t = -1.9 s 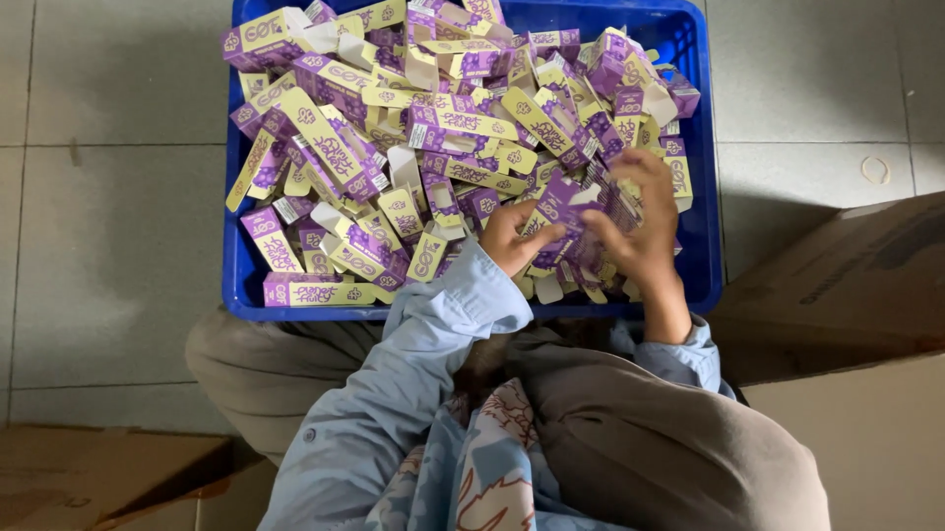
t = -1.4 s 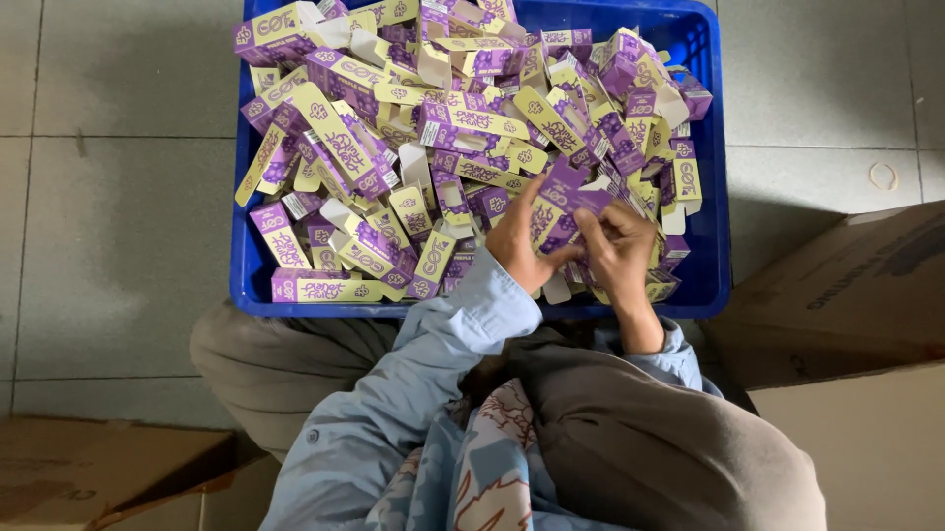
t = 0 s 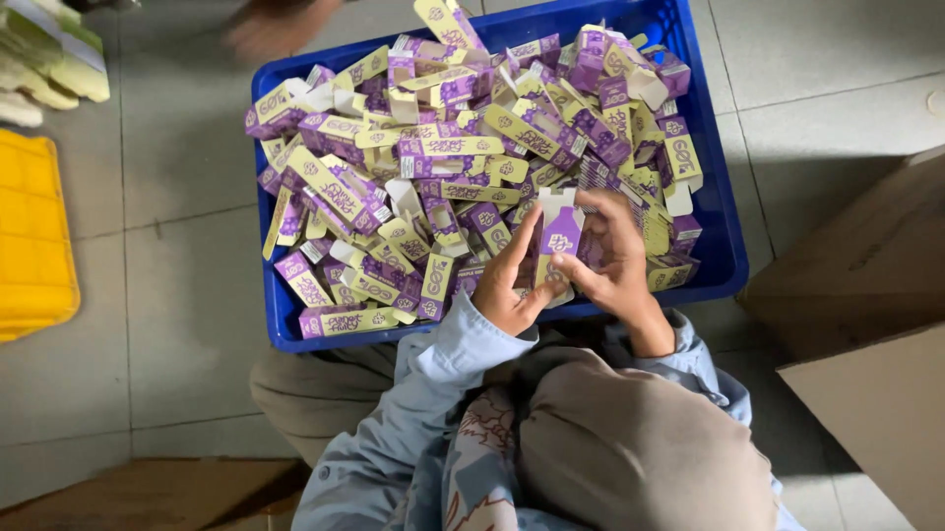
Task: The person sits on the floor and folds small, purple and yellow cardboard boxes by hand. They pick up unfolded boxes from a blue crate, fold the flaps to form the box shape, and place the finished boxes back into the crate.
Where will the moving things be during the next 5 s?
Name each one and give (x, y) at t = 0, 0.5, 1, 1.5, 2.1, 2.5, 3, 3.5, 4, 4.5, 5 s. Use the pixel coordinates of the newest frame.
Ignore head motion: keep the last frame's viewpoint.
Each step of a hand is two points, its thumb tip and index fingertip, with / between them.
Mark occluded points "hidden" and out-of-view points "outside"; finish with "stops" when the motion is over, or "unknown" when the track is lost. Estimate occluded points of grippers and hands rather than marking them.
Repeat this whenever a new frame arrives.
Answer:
purple and yellow cardboard box: (557, 243) (578, 268) (584, 271) (573, 274) (555, 278) (545, 275) (540, 269) (543, 271) (536, 264) (630, 81) (622, 86)
left hand: (565, 280)/(537, 205) (580, 307)/(567, 228) (576, 299)/(583, 253) (572, 303)/(586, 268) (555, 299)/(587, 290) (541, 298)/(578, 290) (517, 295)/(574, 284) (524, 305)/(581, 297) (521, 269)/(546, 258) (521, 279)/(496, 238) (530, 265)/(519, 230)
right hand: (553, 254)/(582, 187) (577, 279)/(594, 250) (591, 281)/(604, 249) (588, 294)/(598, 276) (595, 306)/(593, 299) (574, 308)/(575, 274) (576, 291)/(576, 277) (579, 295)/(593, 276) (543, 297)/(556, 262) (641, 172)/(637, 162) (621, 206)/(615, 205)

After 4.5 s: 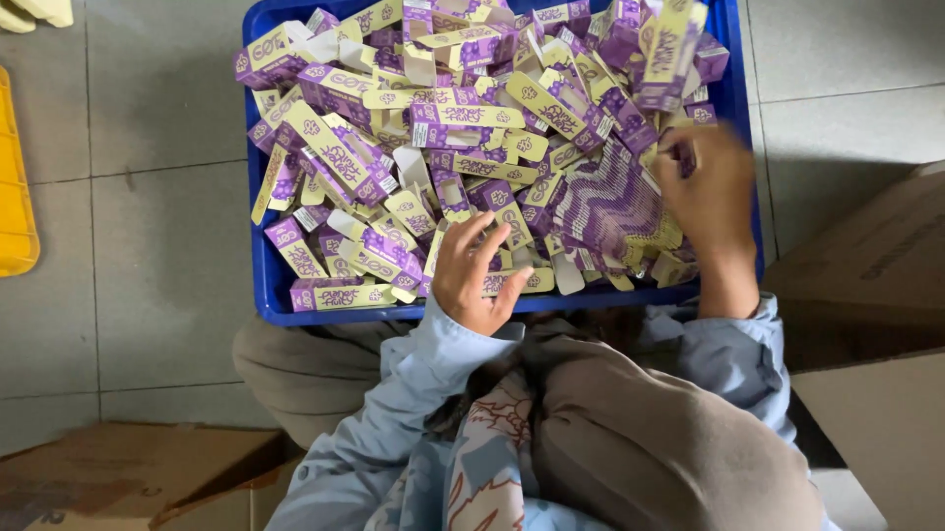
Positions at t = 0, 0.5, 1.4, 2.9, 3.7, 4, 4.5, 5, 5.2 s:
purple and yellow cardboard box: hidden (622, 167) (548, 188) (549, 210) (549, 255) (553, 267) (550, 275) (549, 288) (550, 288)
left hand: (533, 269)/(508, 224) (543, 254)/(533, 216) (551, 240)/(556, 204) (558, 234)/(523, 179) (558, 269)/(541, 227) (564, 278)/(537, 240) (573, 293)/(538, 268) (569, 321)/(548, 304) (567, 307)/(553, 304)
right hand: (667, 158)/(664, 147) (642, 195)/(635, 192) (530, 220)/(533, 184) (532, 225)/(565, 163) (537, 281)/(567, 245) (543, 291)/(575, 254) (551, 298)/(585, 274) (559, 319)/(558, 305) (566, 316)/(581, 294)

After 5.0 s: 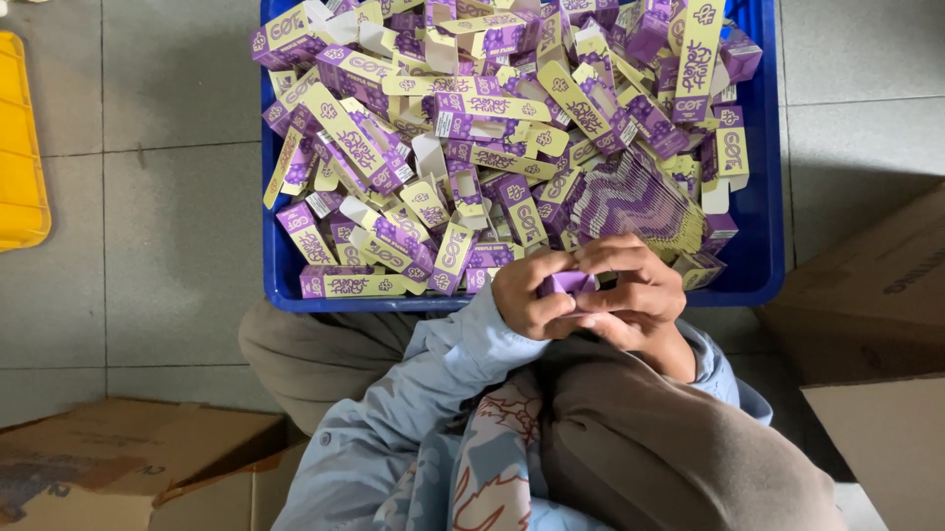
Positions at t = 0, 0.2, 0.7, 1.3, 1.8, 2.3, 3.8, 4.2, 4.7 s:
purple and yellow cardboard box: (569, 286) (570, 286) (572, 272) (559, 264) (560, 270) (563, 266) (564, 252) (561, 247) (560, 244)
left hand: (587, 320)/(566, 303) (586, 306)/(572, 303) (587, 273)/(560, 287) (576, 251)/(573, 221) (574, 270)/(570, 230) (574, 260)/(577, 228) (539, 199)/(551, 224) (528, 193)/(551, 226) (526, 194)/(560, 207)
right hand: (578, 318)/(577, 304) (585, 315)/(601, 294) (580, 284)/(582, 243) (563, 284)/(559, 249) (563, 286)/(561, 266) (562, 265)/(594, 225) (570, 228)/(572, 236) (562, 215)/(563, 212) (537, 247)/(535, 207)

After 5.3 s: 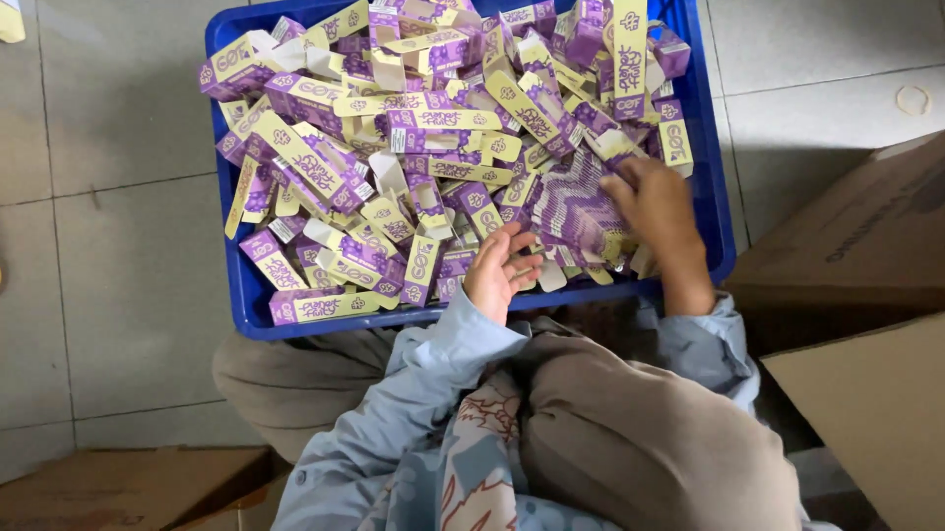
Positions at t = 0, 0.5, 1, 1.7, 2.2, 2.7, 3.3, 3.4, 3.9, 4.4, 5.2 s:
purple and yellow cardboard box: (608, 145) (611, 159) (616, 185) stops
purple and yellow cardboard box: hidden hidden hidden (591, 124) (528, 180) (536, 202) (535, 208) (534, 212) (529, 228) (544, 258) (554, 262)
purple and yellow cardboard box: hidden hidden hidden (490, 173) (477, 195) stops
left hand: (503, 235)/(514, 225) (503, 234)/(509, 220) (510, 228)/(512, 212) (511, 179)/(478, 141) (551, 210)/(537, 169) (537, 223)/(520, 246) (538, 236)/(512, 183) (535, 232)/(512, 183) (540, 247)/(532, 202) (549, 273)/(540, 223) (566, 290)/(549, 225)
right hand: (601, 183)/(620, 180) (630, 173)/(670, 161) (602, 208)/(603, 199) (612, 130)/(608, 132) (493, 213)/(511, 161) (520, 203)/(526, 206) (516, 223)/(524, 185) (509, 225)/(527, 182) (523, 236)/(539, 199) (540, 259)/(555, 235) (548, 254)/(583, 248)

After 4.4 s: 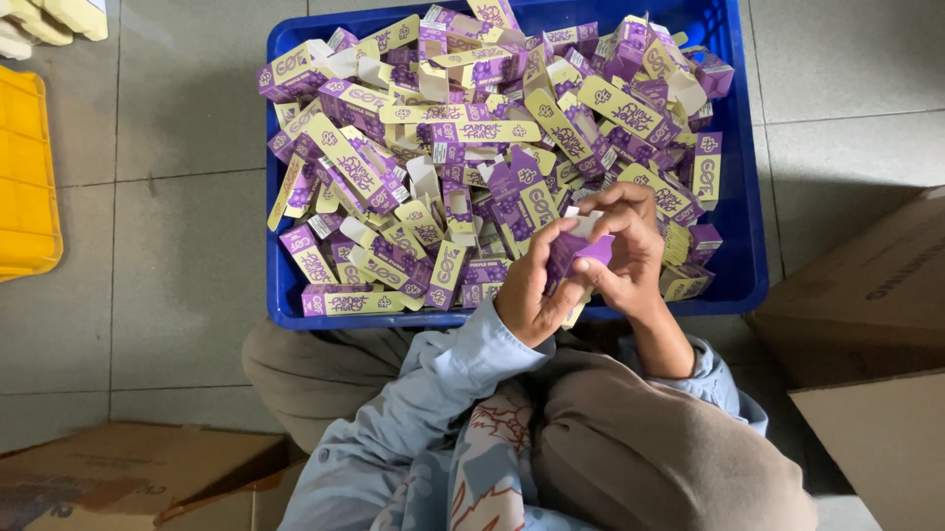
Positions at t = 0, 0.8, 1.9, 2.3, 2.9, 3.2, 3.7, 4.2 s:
purple and yellow cardboard box: (576, 263) (585, 267) (573, 288) (560, 291) (559, 286) (559, 282) stops
left hand: (580, 276)/(574, 227) (594, 297)/(584, 229) (594, 291)/(587, 263) (593, 316)/(579, 287) (575, 313)/(572, 301) (567, 301)/(561, 289) (569, 296)/(560, 281) (565, 296)/(554, 292)
right hand: (572, 263)/(588, 241) (580, 259)/(615, 256) (581, 293)/(583, 286) (568, 322)/(569, 310) (575, 304)/(584, 280) (561, 312)/(567, 274) (551, 310)/(559, 268) (560, 300)/(564, 284)

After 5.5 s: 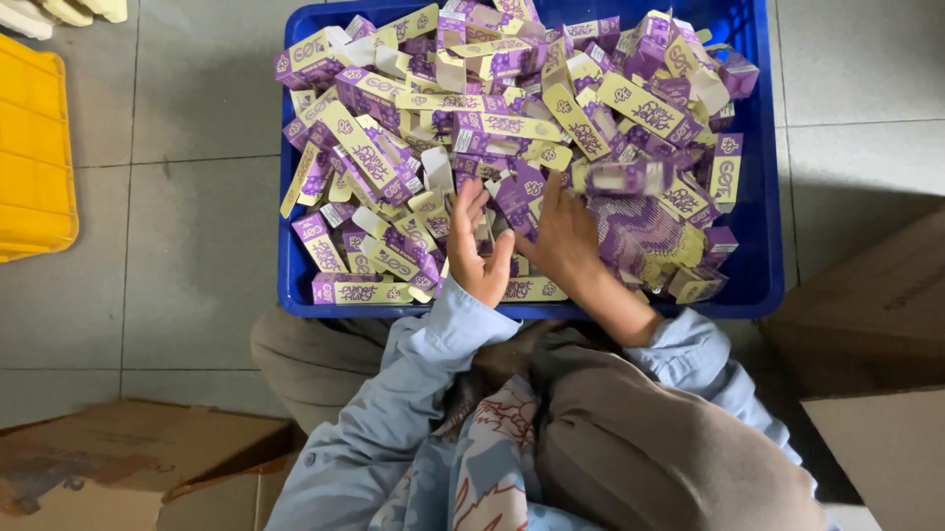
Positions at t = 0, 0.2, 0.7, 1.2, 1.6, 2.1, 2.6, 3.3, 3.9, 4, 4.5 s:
purple and yellow cardboard box: (524, 202) (541, 212) (522, 233) (552, 240) (535, 240) (558, 252) (567, 265) (566, 268) (573, 279) stops
left hand: (508, 228)/(465, 179) (553, 246)/(500, 172) (549, 223)/(536, 234) (577, 278)/(553, 205) (544, 262)/(523, 207) (570, 272)/(549, 218) (574, 288)/(555, 240) (586, 286)/(557, 247) (588, 295)/(559, 274) (593, 294)/(564, 272) (569, 304)/(564, 264)
right hand: (516, 231)/(558, 171) (527, 252)/(546, 178) (536, 269)/(544, 263) (574, 256)/(552, 246) (573, 257)/(579, 200) (555, 275)/(575, 222) (553, 287)/(577, 262) (565, 293)/(574, 238) (563, 309)/(578, 262) (566, 307)/(581, 273) (591, 277)/(581, 260)

